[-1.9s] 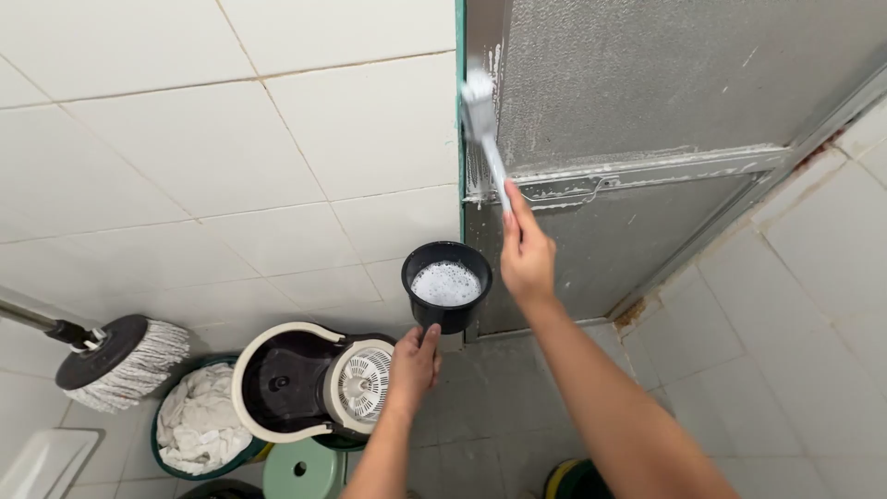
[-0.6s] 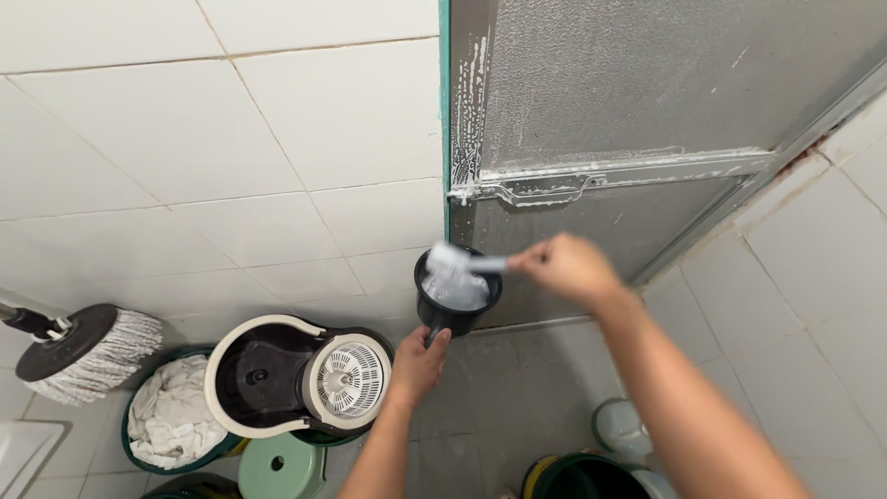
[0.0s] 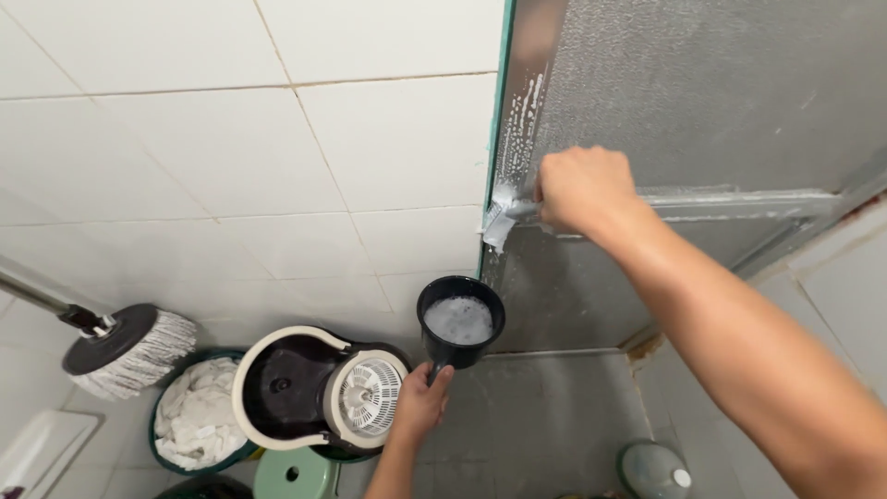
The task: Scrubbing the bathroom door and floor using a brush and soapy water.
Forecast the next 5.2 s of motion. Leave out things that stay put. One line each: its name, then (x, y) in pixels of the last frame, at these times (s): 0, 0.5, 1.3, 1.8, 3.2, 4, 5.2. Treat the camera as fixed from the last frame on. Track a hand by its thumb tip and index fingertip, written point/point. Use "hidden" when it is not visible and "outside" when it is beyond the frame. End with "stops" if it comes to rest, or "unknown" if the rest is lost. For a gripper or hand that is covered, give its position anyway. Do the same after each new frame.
black plastic water dipper: (460, 320) (439, 320) (475, 303) (538, 287) (608, 270) (573, 283) (568, 275)
gray long-handled scrub brush: (521, 211) (515, 219) (631, 206) (686, 223) (732, 245) (718, 251) (695, 243)
left hand: (452, 367)/(447, 382) (432, 369)/(430, 383) (462, 350)/(454, 365) (515, 325)/(508, 342) (586, 309)/(577, 323) (556, 325)/(547, 338) (552, 317)/(547, 331)
right hand: (546, 214)/(547, 208) (538, 227)/(537, 216) (668, 204)/(673, 201) (725, 236)/(730, 226) (725, 275)/(734, 269) (712, 279)/(698, 279) (698, 265)/(715, 239)

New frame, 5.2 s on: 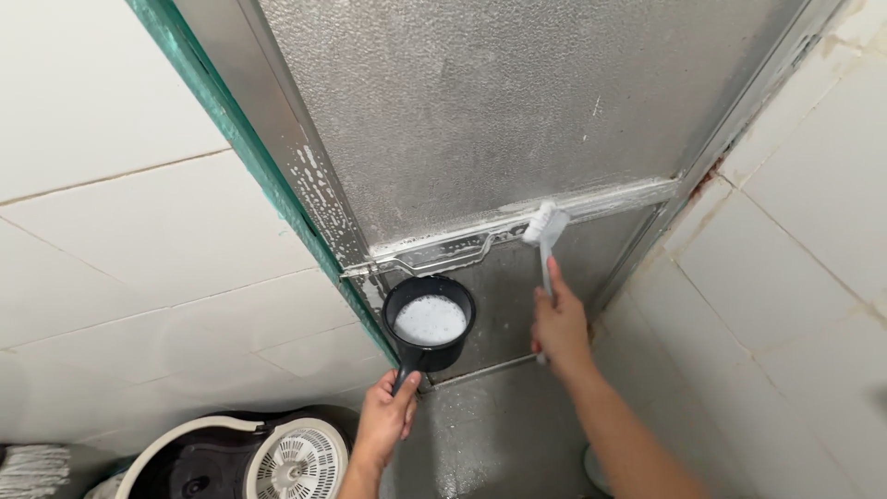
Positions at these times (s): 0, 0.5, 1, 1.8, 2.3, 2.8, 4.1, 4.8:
black plastic water dipper: (430, 322) (426, 324) (428, 319) (447, 317) (453, 317) (461, 318) (468, 309) (465, 316)
gray long-handled scrub brush: (546, 261) (595, 248) (660, 205) (653, 235) (678, 210) (668, 223) (678, 211) (606, 241)
left hand: (417, 373)/(416, 388) (408, 375)/(409, 393) (411, 371)/(414, 384) (425, 368)/(425, 386) (430, 371)/(430, 386) (438, 371)/(438, 388) (449, 360)/(450, 376) (444, 368)/(445, 385)
right hand: (551, 284)/(565, 253) (603, 249)/(594, 269) (645, 223)/(663, 210) (657, 251)/(667, 237) (673, 235)/(668, 234) (658, 236)/(653, 233) (660, 231)/(661, 226) (602, 256)/(599, 248)

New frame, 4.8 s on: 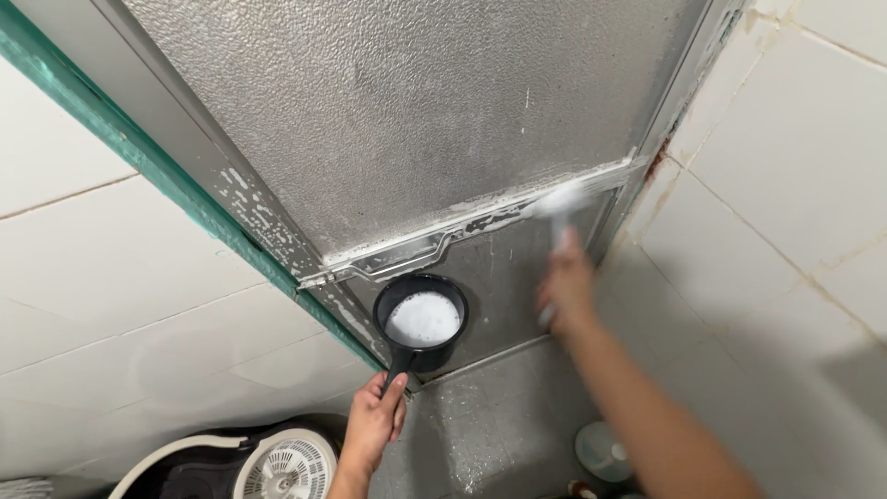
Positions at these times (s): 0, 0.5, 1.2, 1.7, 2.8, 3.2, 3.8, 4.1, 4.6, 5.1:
black plastic water dipper: (421, 320) (386, 356) (359, 404) (390, 439) (392, 444) (396, 441) (413, 414) (405, 433) (377, 448) (374, 437)
gray long-handled scrub brush: (559, 233) (462, 306) (385, 407) (424, 467) (393, 468) (404, 452) (474, 418) (459, 437) (457, 438) (407, 443)
left hand: (402, 375)/(404, 392) (366, 411)/(370, 431) (327, 471)/(320, 484) outside (379, 490)/outside (395, 484)/(392, 493) (429, 446)/(424, 450) (412, 458)/(412, 470) (382, 474)/(384, 486) (380, 466)/(381, 475)
right hand: (555, 248)/(554, 240) (472, 333)/(473, 307) (400, 428)/(403, 405) (436, 463)/(437, 469) (404, 495)/(408, 473) (413, 468)/(412, 449) (478, 438)/(486, 422) (464, 456)/(470, 441) (457, 458)/(462, 454) (436, 435)/(440, 430)

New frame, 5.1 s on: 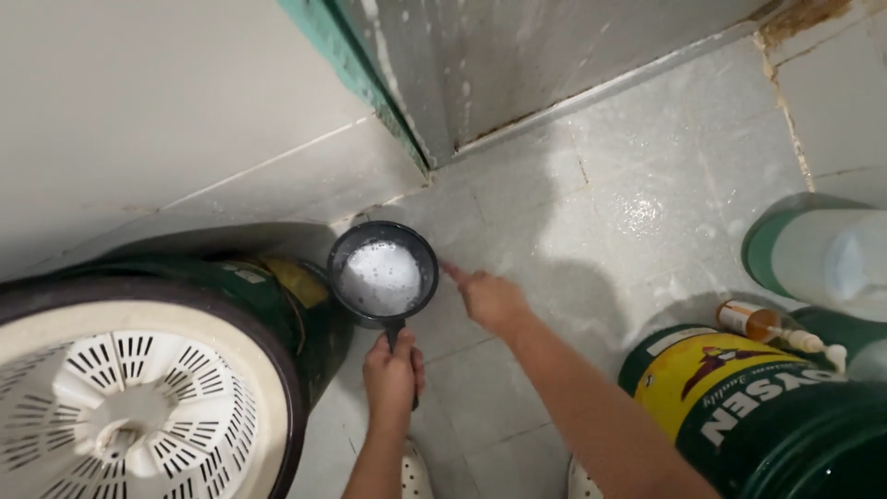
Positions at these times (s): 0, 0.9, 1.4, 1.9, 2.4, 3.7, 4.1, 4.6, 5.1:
black plastic water dipper: (383, 274) (481, 256) (532, 262) (539, 253) (462, 262) (450, 272) (486, 283) (498, 288) (431, 287)
gray long-handled scrub brush: (443, 266) (531, 320) (590, 324) (668, 299) (620, 265) hidden (638, 313) (537, 394) (509, 366)
left hand: (407, 331)/(413, 347) (486, 329)/(483, 337) (526, 338)/(520, 341) (538, 328)/(526, 326) (485, 326)/(472, 326) (454, 331)/(452, 344) (490, 354)/(485, 355) (495, 363)/(489, 366) (436, 362)/(436, 367)
right hand: (502, 252)/(503, 240) (537, 349)/(552, 318) (584, 350)/(606, 334) (642, 318)/(655, 316) (593, 304)/(605, 288) (549, 316)/(554, 300) (604, 360)/(629, 337) (539, 424)/(562, 397) (518, 425)/(517, 404)

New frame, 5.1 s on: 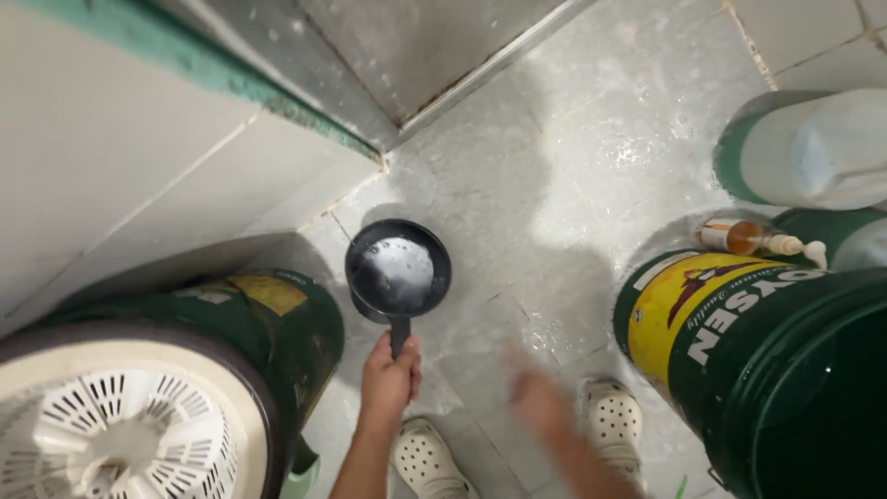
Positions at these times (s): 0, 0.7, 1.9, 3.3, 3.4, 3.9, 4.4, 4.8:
black plastic water dipper: (398, 270) (372, 283) (327, 233) (340, 248) (344, 244) (356, 249) (366, 253) (353, 250)
gray long-handled scrub brush: (504, 333) (433, 339) (522, 119) (431, 120) (425, 114) (421, 112) (429, 122) (584, 120)
left hand: (416, 342)/(417, 347) (400, 351)/(401, 361) (403, 269)/(390, 271) (390, 274)/(391, 276) (391, 277)/(392, 276) (399, 275)/(404, 282) (407, 278)/(412, 284) (401, 284)/(399, 285)
right hand: (523, 388)/(518, 368) (484, 366)/(483, 356) (507, 172)/(506, 162) (441, 154)/(446, 141) (433, 161)/(440, 142) (426, 152)/(432, 128) (432, 152)/(441, 136) (581, 163)/(588, 161)

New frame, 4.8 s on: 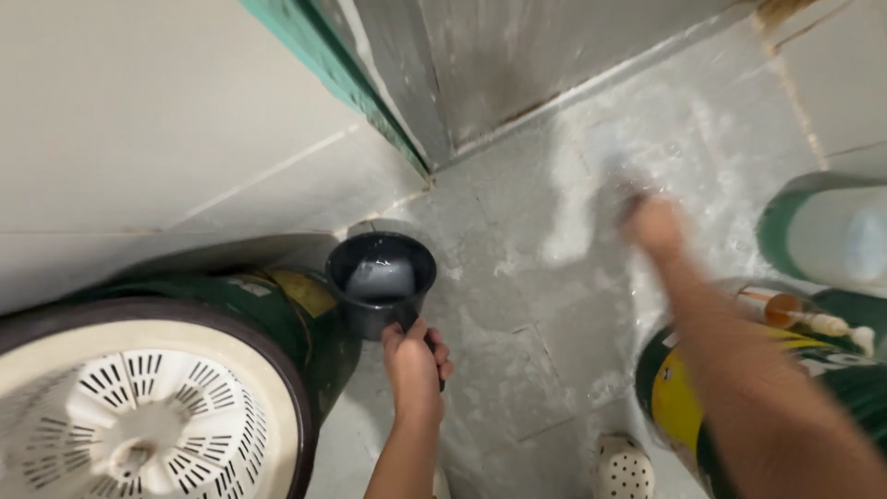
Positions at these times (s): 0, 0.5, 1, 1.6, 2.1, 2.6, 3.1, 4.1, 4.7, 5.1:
black plastic water dipper: (380, 283) (407, 277) (463, 266) (556, 246) (846, 283) outside hidden hidden hidden hidden
gray long-handled scrub brush: (622, 180) (665, 171) (656, 290) (634, 281) outside hidden hidden hidden hidden hidden
left hand: (422, 325)/(420, 326) (444, 331)/(439, 331) (478, 347)/(468, 346) (560, 411)/(542, 379) outside/(646, 498) outside unknown
right hand: (613, 221)/(621, 220) (635, 223)/(646, 210) (615, 332)/(632, 311) (636, 322)/(629, 324) outside unknown

